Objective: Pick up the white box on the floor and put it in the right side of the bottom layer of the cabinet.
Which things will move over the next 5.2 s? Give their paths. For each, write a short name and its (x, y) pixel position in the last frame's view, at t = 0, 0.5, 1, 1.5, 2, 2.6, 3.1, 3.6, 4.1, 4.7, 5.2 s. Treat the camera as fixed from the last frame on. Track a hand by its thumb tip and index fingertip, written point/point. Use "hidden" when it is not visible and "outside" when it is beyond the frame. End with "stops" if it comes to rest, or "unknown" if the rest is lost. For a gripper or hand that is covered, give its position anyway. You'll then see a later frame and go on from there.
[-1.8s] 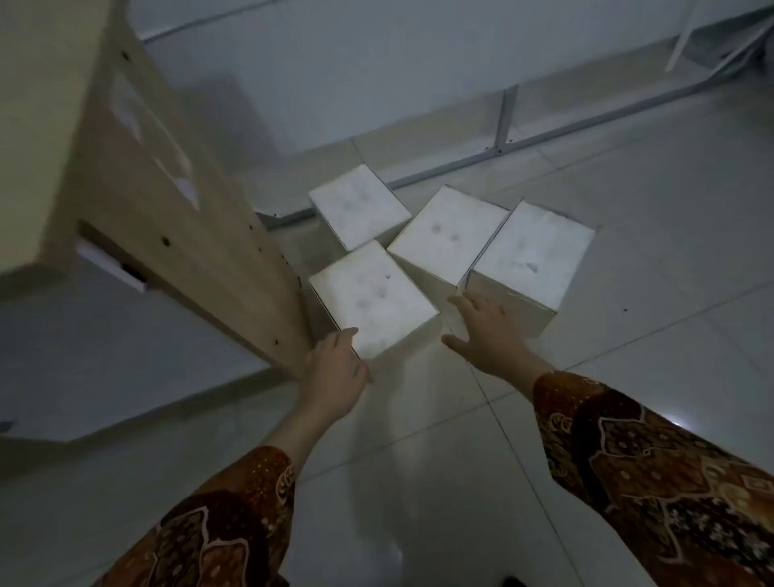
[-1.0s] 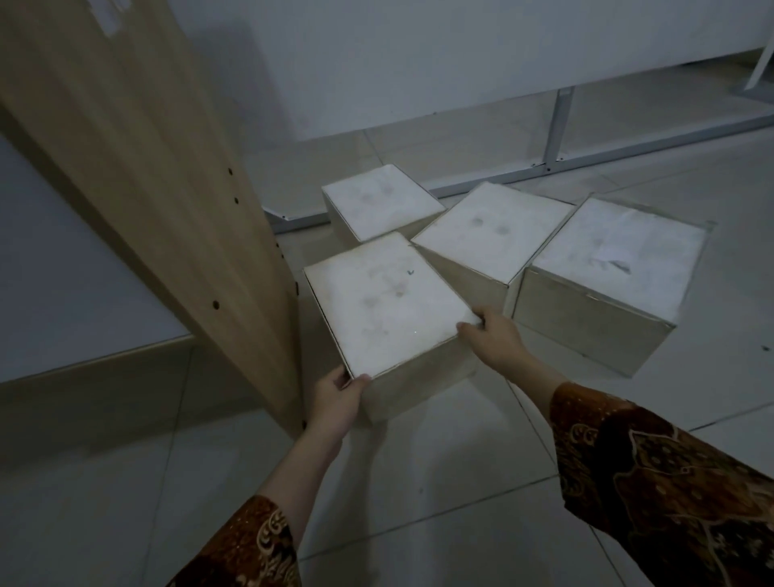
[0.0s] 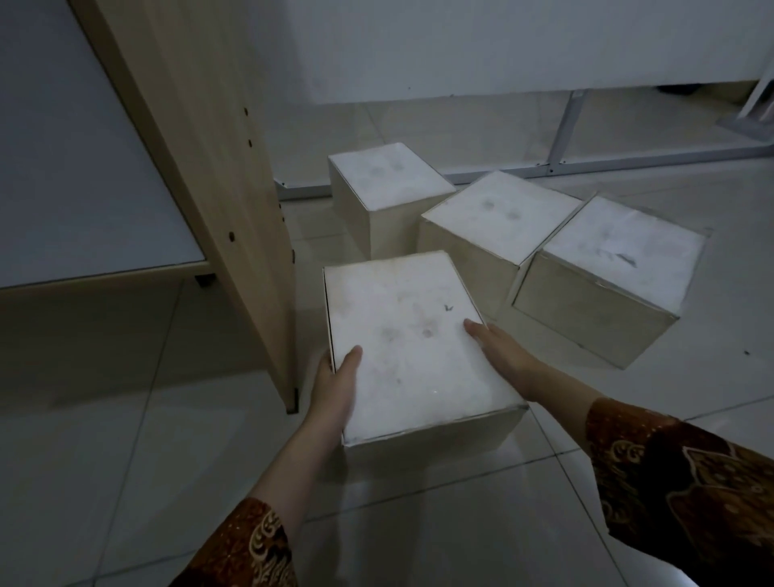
white cardboard box: (415, 358) (427, 395) (369, 542) outside (90, 513) (184, 436) (184, 433) (174, 431) (185, 375) (196, 343) (192, 369)
left hand: (361, 346)/(347, 348) (373, 388)/(362, 377) (280, 560)/(281, 525) outside outside (69, 450)/(92, 433) (78, 448)/(74, 419) (125, 563)/(105, 481) (155, 458)/(132, 386) (172, 407)/(149, 342) (229, 400)/(223, 395)
right hand: (462, 319)/(462, 335) (474, 367)/(473, 369) (448, 527)/(445, 484) outside/(272, 531) (158, 483)/(181, 442) (225, 405)/(256, 397) (215, 421)/(248, 383) (198, 540)/(201, 473) (234, 442)/(184, 399) (236, 390)/(200, 346) (319, 423)/(294, 386)

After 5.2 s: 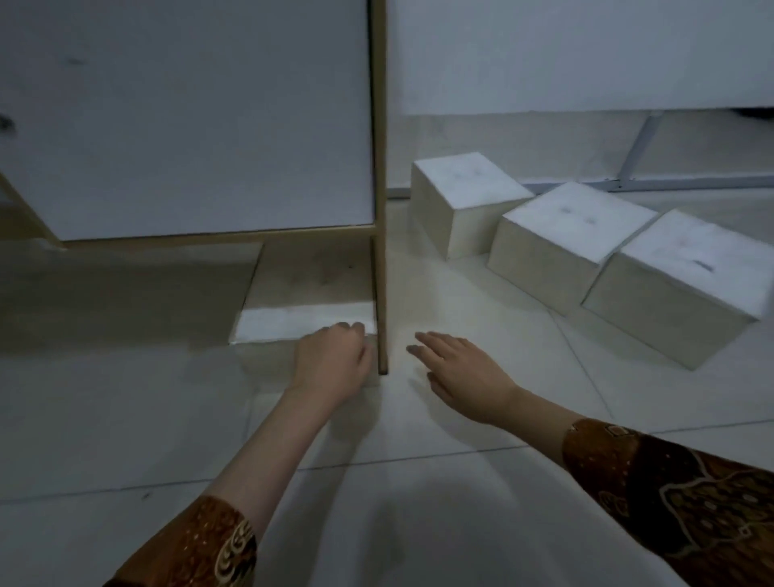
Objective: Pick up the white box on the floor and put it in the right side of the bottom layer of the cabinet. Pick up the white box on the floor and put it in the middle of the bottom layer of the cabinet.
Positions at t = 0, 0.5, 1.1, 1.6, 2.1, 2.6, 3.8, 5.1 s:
white cardboard box with scuffed top: (683, 281) (683, 281) (688, 274) (694, 333) (662, 342) (591, 365) (470, 428) (127, 412)
left hand: (369, 338)/(359, 337) (586, 327)/(571, 311) (637, 333)/(630, 339) (646, 322)/(603, 314) (627, 324)/(610, 313) (519, 318)/(523, 315) (350, 385)/(367, 386) outside
right hand: (431, 370)/(409, 339) (688, 330)/(694, 301) (720, 319)/(713, 309) (657, 335)/(653, 346) (766, 331)/outside (701, 332)/(718, 366) (613, 410)/(599, 422) (178, 451)/(174, 456)

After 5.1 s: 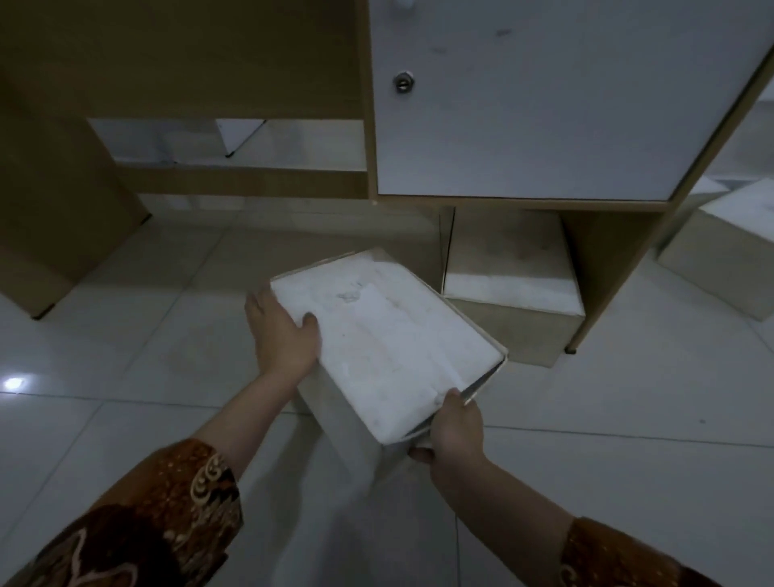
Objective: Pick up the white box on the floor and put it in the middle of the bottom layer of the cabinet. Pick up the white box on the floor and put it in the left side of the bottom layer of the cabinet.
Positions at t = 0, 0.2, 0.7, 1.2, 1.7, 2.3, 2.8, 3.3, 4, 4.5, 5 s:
white cardboard box with scuffed top: (382, 351) (382, 347) (377, 343) (379, 327) (393, 290) (403, 269) (396, 265) stops
white cardboard box: (729, 242) (729, 242) (729, 242) (729, 242) (729, 242) (729, 242) (729, 242) (729, 242) (739, 240) (763, 286) (729, 308)
left hand: (308, 315)/(276, 292) (332, 343)/(310, 327) (327, 363)/(322, 331) (371, 394)/(342, 336) (379, 342)/(359, 291) (375, 304)/(365, 263) (469, 316)/(466, 299) (751, 312)/(741, 296) (752, 305)/(735, 293) outside/(759, 271) (773, 294)/(747, 284)
right hand: (454, 389)/(443, 393) (428, 388)/(425, 397) (429, 362)/(451, 324) (445, 315)/(447, 289) (487, 333)/(476, 283) (481, 335)/(474, 283) (535, 349)/(517, 309) (751, 337)/(741, 305) outside outside outside

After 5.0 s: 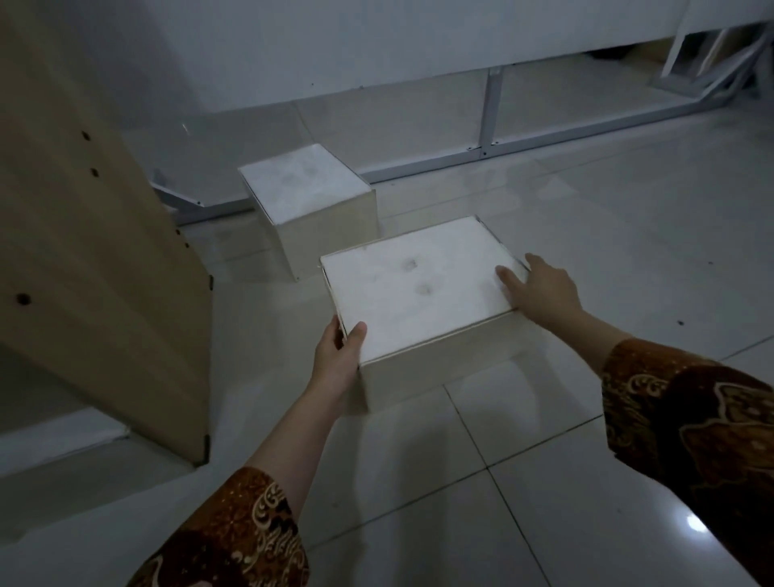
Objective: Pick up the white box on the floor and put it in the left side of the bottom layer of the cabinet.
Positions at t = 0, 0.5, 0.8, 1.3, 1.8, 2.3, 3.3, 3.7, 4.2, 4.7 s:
white cardboard box: (427, 303) (413, 367) (387, 400) (320, 467) (74, 566) outside outside outside outside outside
left hand: (363, 327)/(356, 314) (321, 402)/(303, 382) (225, 493)/(220, 450) outside outside outside outside outside outside outside
right hand: (499, 269)/(527, 258) (468, 346)/(478, 354) (443, 410)/(456, 407) outside/(344, 557) outside outside outside outside outside outside

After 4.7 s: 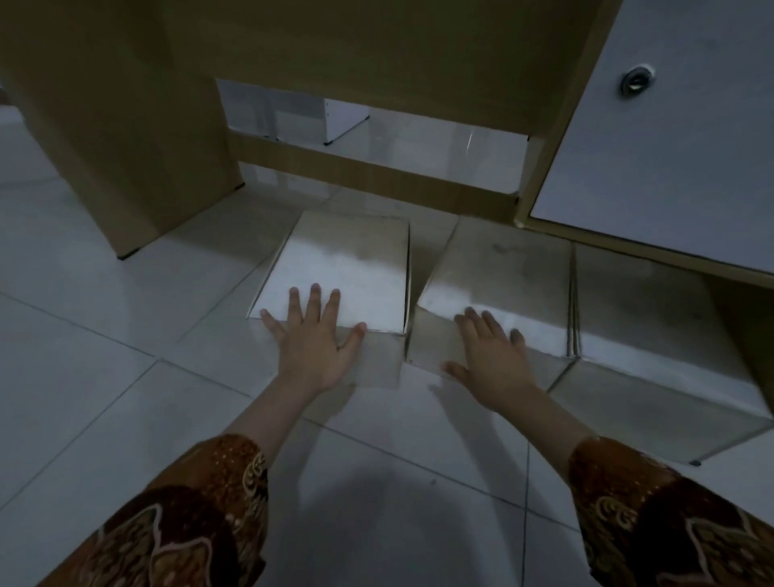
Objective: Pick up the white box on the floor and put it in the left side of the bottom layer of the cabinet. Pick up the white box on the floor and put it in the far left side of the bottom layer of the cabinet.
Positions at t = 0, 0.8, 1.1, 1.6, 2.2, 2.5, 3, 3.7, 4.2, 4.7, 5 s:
white cardboard box: (337, 290) (372, 265) (370, 273) stops
left hand: (361, 322)/(334, 288) (385, 298)/(372, 268) (476, 360)/(460, 335) outside outside outside outside outside outside outside outside
right hand: (444, 359)/(461, 313) (473, 373)/(464, 313) (547, 412)/(527, 359) outside outside outside outside outside outside outside outside

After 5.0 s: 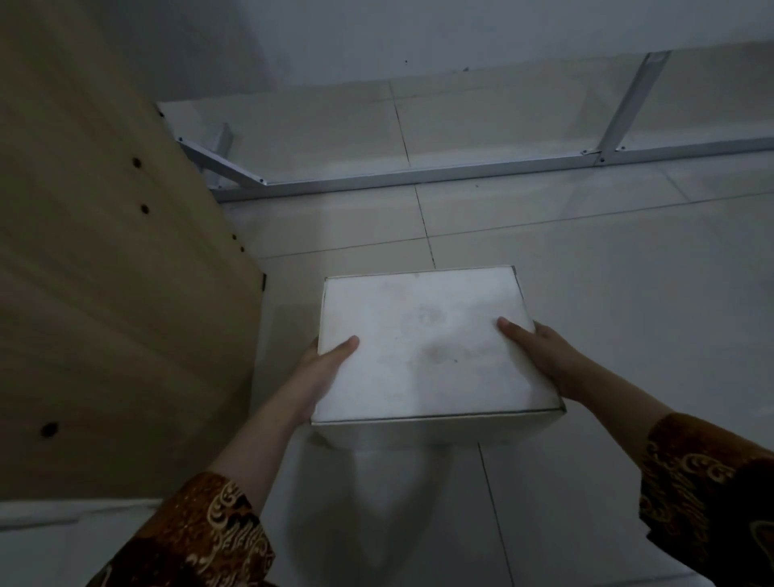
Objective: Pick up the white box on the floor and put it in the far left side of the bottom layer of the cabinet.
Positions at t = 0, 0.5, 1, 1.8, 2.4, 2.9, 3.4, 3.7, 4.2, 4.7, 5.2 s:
white cardboard box: (432, 352) (404, 455) outside outside outside outside outside outside outside outside outside
left hand: (358, 339)/(355, 340) (269, 435)/(285, 426) outside outside outside outside outside outside outside outside outside
right hand: (498, 320)/(498, 327) (530, 407)/(518, 395) outside/(482, 583) outside outside outside outside outside outside outside outside

